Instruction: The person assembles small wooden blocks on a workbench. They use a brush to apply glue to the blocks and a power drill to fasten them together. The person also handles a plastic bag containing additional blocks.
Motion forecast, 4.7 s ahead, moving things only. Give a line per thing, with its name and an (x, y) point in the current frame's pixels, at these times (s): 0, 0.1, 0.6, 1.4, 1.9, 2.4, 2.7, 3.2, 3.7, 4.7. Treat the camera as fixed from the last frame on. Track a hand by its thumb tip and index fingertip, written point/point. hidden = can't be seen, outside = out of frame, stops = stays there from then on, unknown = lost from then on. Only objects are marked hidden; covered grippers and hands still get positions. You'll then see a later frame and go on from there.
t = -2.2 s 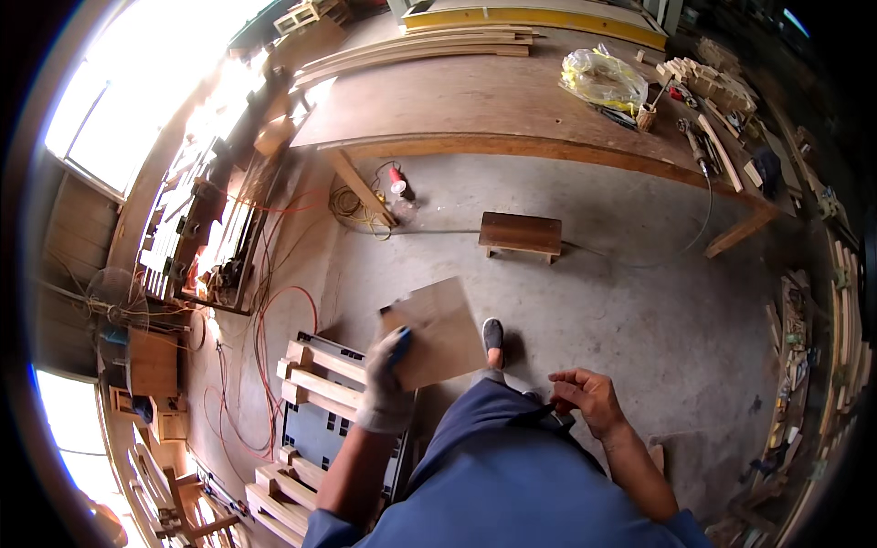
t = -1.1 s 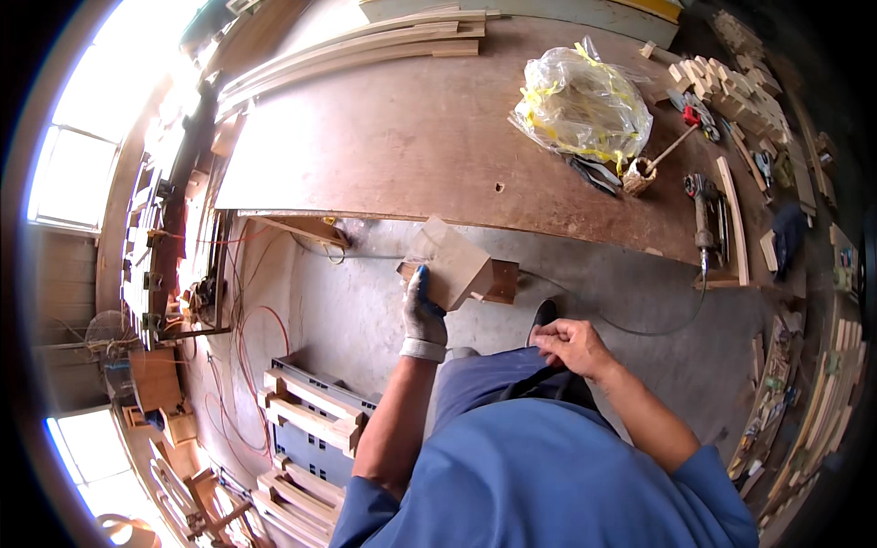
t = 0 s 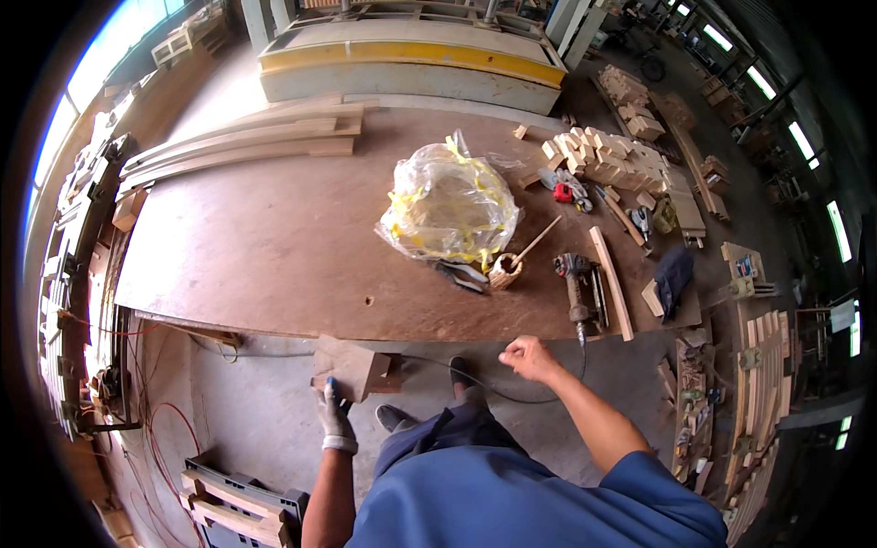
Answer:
wooden post with square block head: (345, 369) (348, 370) (337, 379) (347, 362) (351, 358) (352, 358) (355, 358) (354, 361) (363, 366) (369, 362)
long thin wooden stick: (612, 282) (612, 282) (609, 289) (454, 363) (409, 363) (400, 359) (413, 367) (456, 380) (441, 371) (413, 376)
left hand: (328, 383)/(327, 378) (323, 386)/(324, 380) (311, 403)/(312, 398) (318, 361)/(296, 367) (326, 354)/(318, 353) (328, 351)/(319, 352) (330, 355)/(320, 356) (324, 358)/(316, 364) (332, 370)/(313, 375) (337, 359)/(334, 359)
right hand: (501, 356)/(507, 355) (532, 327)/(537, 324) (603, 277)/(603, 276) (425, 342)/(413, 334) (379, 347)/(365, 331) (370, 341)/(359, 326) (392, 353)/(377, 334) (430, 362)/(415, 352) (410, 347)/(398, 340) (386, 342)/(376, 323)

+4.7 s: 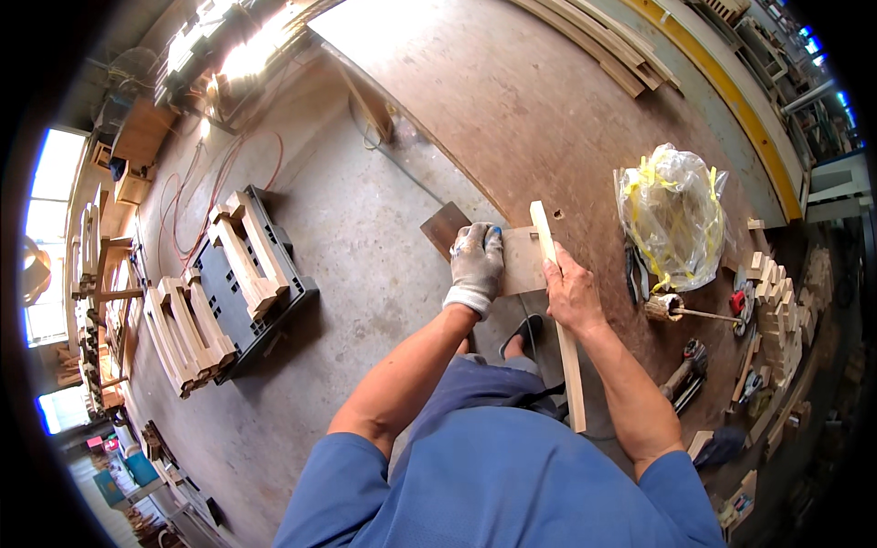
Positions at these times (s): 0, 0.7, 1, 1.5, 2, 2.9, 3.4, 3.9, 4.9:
wooden post with square block head: (515, 260) (515, 261) (516, 256) (508, 251) (521, 265) (548, 254) stops
long thin wooden stick: (562, 315) (562, 342) (603, 391) (676, 436) (687, 405) (726, 398) stops
left hand: (495, 232)/(490, 229) (494, 232)/(490, 230) (491, 227)/(488, 225) (524, 266)/(469, 218) (505, 294)/(523, 231) (520, 301)/(520, 232) (623, 270)/(640, 218) (658, 253)/(655, 243) (675, 191)/(674, 179)
right hand: (549, 262)/(553, 240) (551, 306)/(556, 288) (597, 368)/(600, 354) (690, 406)/(687, 416) (685, 401)/(696, 389) (683, 226)/(721, 207) (726, 198)/(726, 189) (716, 238)/(715, 231) (713, 222)/(706, 244)

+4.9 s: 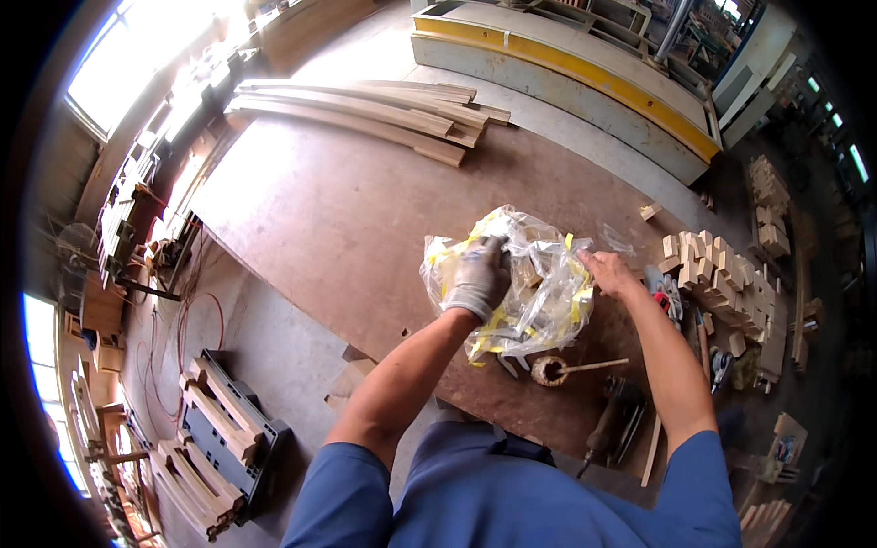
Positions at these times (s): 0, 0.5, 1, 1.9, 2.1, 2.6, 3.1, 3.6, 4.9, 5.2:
clear plastic bag with yellow tape: (514, 285) (504, 303) (509, 261) (541, 203) (545, 197) (541, 192) (556, 202) (601, 147) (584, 149) (581, 121)
left hand: (508, 255)/(505, 241) (497, 218)/(488, 211) (494, 189)/(497, 187) (490, 147)/(499, 138) (490, 143)/(499, 134) (471, 145)/(480, 137) (533, 140)/(536, 138) (506, 71)/(517, 68) (516, 145)/(484, 118) (596, 191)/(580, 124)
right hand: (578, 252)/(588, 273) (548, 258)/(549, 271) (568, 235)/(567, 236) (631, 186)/(634, 185) (634, 176)/(644, 177) (634, 176)/(648, 179) (629, 159)/(636, 161) (715, 91)/(716, 91) (640, 130)/(637, 116) (605, 75)/(578, 68)

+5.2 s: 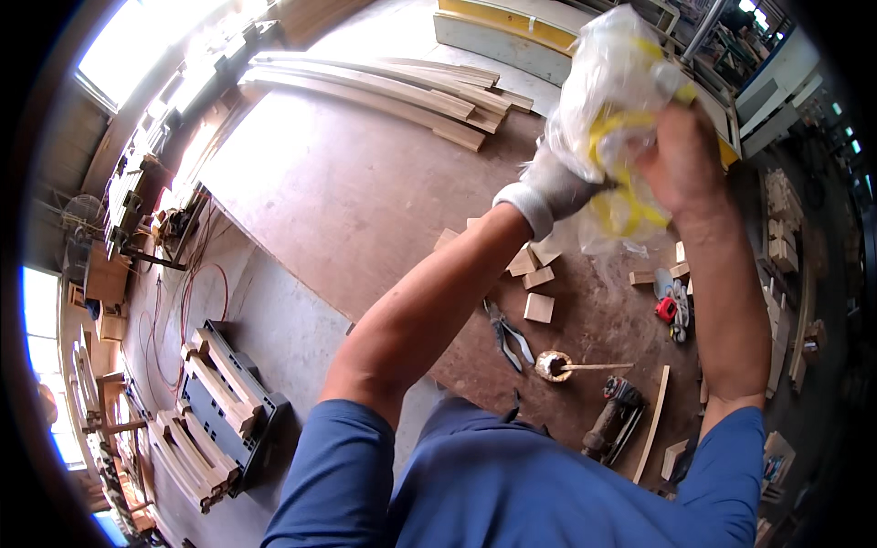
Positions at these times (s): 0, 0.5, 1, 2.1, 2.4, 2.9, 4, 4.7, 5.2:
clear plastic bag with yellow tape: (617, 123) (524, 196) (458, 320) (280, 484) (266, 481) (236, 450) (182, 342) (173, 230) (180, 187)
left hand: (623, 194)/(614, 124) (490, 94)/(506, 71) (395, 290)/(389, 237) (294, 501)/(253, 491) (285, 493)/(256, 475) (249, 453)/(235, 448) (175, 350)/(182, 332) (171, 240)/(164, 220) (177, 196)/(180, 186)
right hand: (650, 82)/(622, 71) (528, 221)/(509, 208) (512, 297)/(501, 262) (288, 479)/(287, 474) (267, 488)/(268, 484) (234, 464)/(234, 452) (193, 343)/(186, 332) (171, 240)/(179, 247) (167, 197)/(180, 205)

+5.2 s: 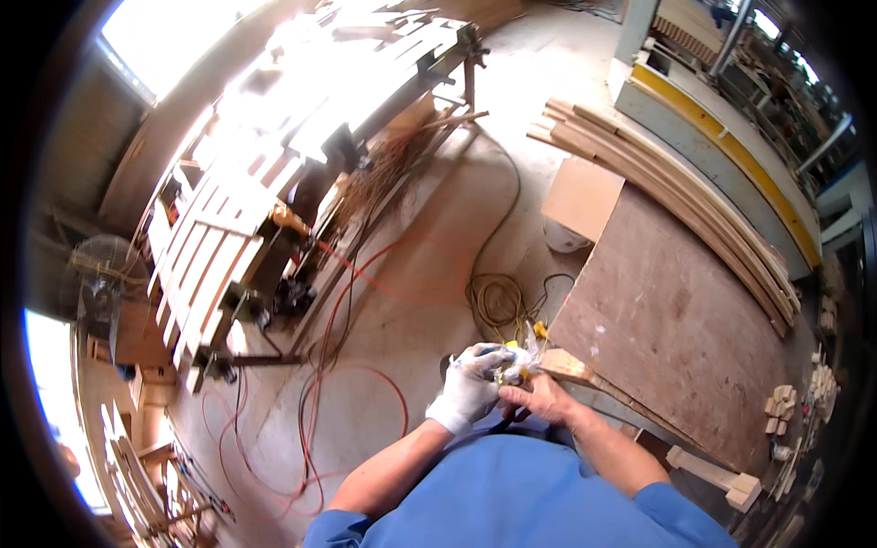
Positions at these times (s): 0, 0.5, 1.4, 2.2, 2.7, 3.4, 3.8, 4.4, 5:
clear plastic bag with yellow tape: (518, 359) (506, 277) (515, 291) (574, 229) hidden hidden hidden hidden hidden
left hand: (513, 376)/(512, 354) (498, 279)/(501, 268) (533, 229)/(521, 221) (515, 140)/(523, 147) (536, 179)/(540, 181) (430, 254)/(436, 258) (418, 259)/(418, 257) (503, 358)/(507, 358) (544, 427)/(547, 426)
right hand: (503, 388)/(501, 385) (501, 291)/(494, 292) (510, 289)/(509, 294) (563, 227)/(569, 238) (487, 296)/(499, 301) (405, 420)/(400, 418) (494, 419)/(490, 416) (492, 483)/(490, 478) (527, 495)/(524, 490)

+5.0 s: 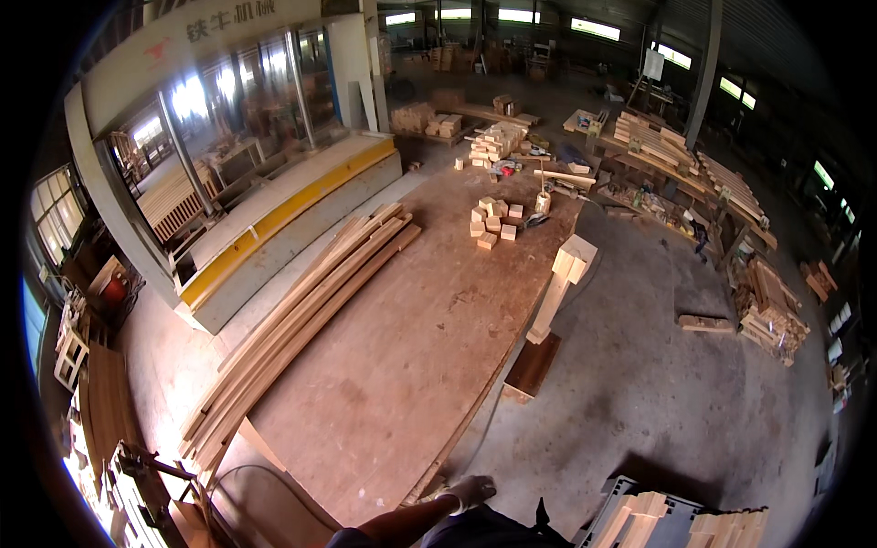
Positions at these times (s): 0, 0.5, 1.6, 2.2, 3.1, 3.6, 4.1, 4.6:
left hand: (491, 499)/(492, 494) (494, 492)/(494, 488) (556, 427)/(551, 428) (580, 371)/(576, 375) (614, 355)/(614, 360) (605, 342)/(605, 346) (630, 360)/(631, 361) (609, 281)/(604, 291)
right hand: (564, 505)/(560, 507) (580, 489)/(576, 492) (644, 454)/(646, 455) (667, 366)/(664, 369) (613, 272)/(612, 275) (586, 253)/(586, 256) (516, 230)/(509, 223) (510, 221)/(506, 228)

